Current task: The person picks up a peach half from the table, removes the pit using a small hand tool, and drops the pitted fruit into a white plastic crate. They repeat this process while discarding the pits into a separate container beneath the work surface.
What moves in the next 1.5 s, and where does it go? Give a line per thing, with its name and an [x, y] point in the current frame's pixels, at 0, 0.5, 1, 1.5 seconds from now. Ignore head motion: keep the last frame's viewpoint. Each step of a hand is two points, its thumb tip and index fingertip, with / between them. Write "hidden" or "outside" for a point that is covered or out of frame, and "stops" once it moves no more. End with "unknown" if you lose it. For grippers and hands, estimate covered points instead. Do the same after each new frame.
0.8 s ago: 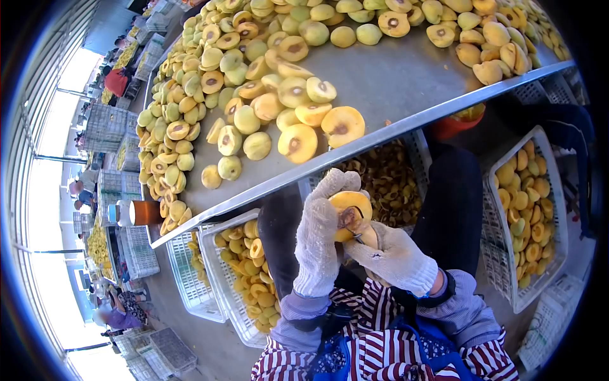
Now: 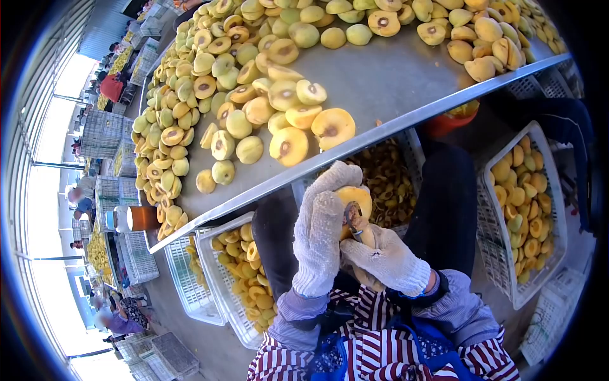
yellow peach half: [353, 210] [329, 211] [341, 211] [362, 219]
small wooden-handled pitting tool: [362, 231] [361, 231] [357, 228] [365, 251]
left hand: [329, 201]/[341, 170] [326, 208]/[326, 181] [316, 206]/[324, 180] [348, 219]/[359, 193]
right hand: [341, 244]/[340, 249] [345, 246]/[342, 239] [342, 244]/[345, 235] [358, 270]/[369, 286]

